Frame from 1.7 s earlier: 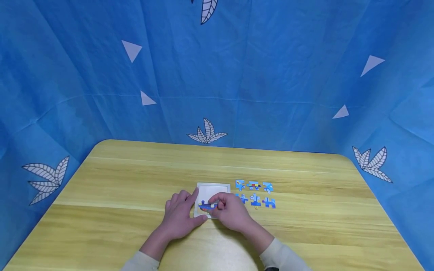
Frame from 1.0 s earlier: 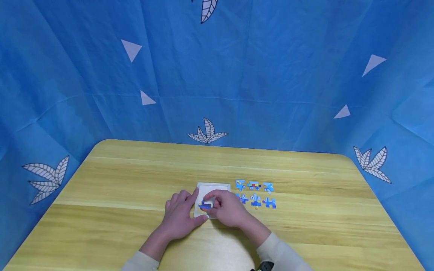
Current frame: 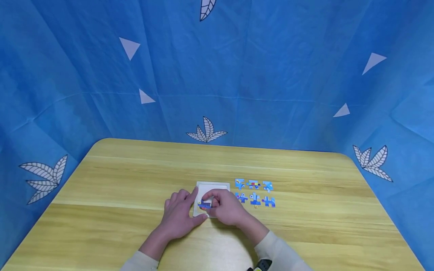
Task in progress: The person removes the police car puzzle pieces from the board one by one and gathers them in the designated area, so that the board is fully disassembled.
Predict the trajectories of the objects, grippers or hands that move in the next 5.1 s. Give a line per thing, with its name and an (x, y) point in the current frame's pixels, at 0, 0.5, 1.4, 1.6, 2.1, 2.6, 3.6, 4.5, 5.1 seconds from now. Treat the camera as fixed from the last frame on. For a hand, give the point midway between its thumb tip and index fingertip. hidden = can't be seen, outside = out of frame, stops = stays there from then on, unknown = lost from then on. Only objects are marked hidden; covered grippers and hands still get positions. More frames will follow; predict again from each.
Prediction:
blue and tan corner puzzle piece: (203, 207) (202, 206) (202, 206) (201, 206) (200, 205) (203, 205) (210, 206) (227, 214) (239, 214)
right hand: (207, 205) (209, 205) (206, 205) (206, 205) (206, 205) (208, 204) (216, 206) (232, 214) (243, 215)

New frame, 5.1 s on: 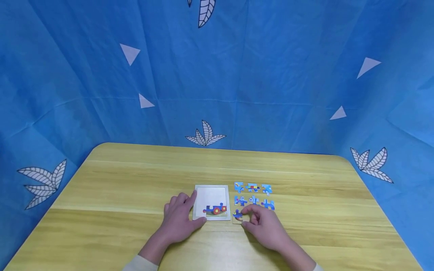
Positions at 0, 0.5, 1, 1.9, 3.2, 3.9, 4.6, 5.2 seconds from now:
right hand: (242, 218) (244, 218) (235, 214) (217, 208) (221, 209) (220, 209) (215, 207) (214, 208)

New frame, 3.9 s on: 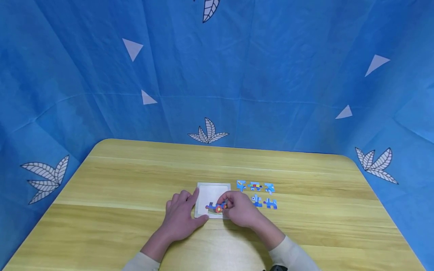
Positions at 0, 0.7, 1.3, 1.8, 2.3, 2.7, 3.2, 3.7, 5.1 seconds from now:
blue edge puzzle piece with orange wheel: (214, 209) (213, 207) (213, 207) (213, 207) (218, 206) (236, 207) (251, 213) (259, 217) (259, 219)
right hand: (222, 207) (217, 206) (216, 207) (217, 207) (222, 206) (239, 207) (252, 212) (261, 217) (262, 219)

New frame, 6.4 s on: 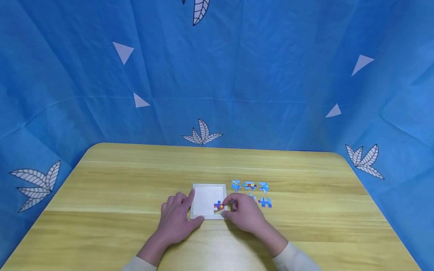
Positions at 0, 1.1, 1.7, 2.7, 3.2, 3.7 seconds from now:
blue corner puzzle piece with orange wheel: (219, 207) (216, 204) (215, 204) (241, 211) (258, 213) hidden
right hand: (224, 208) (220, 206) (221, 206) (246, 212) (262, 215) unknown

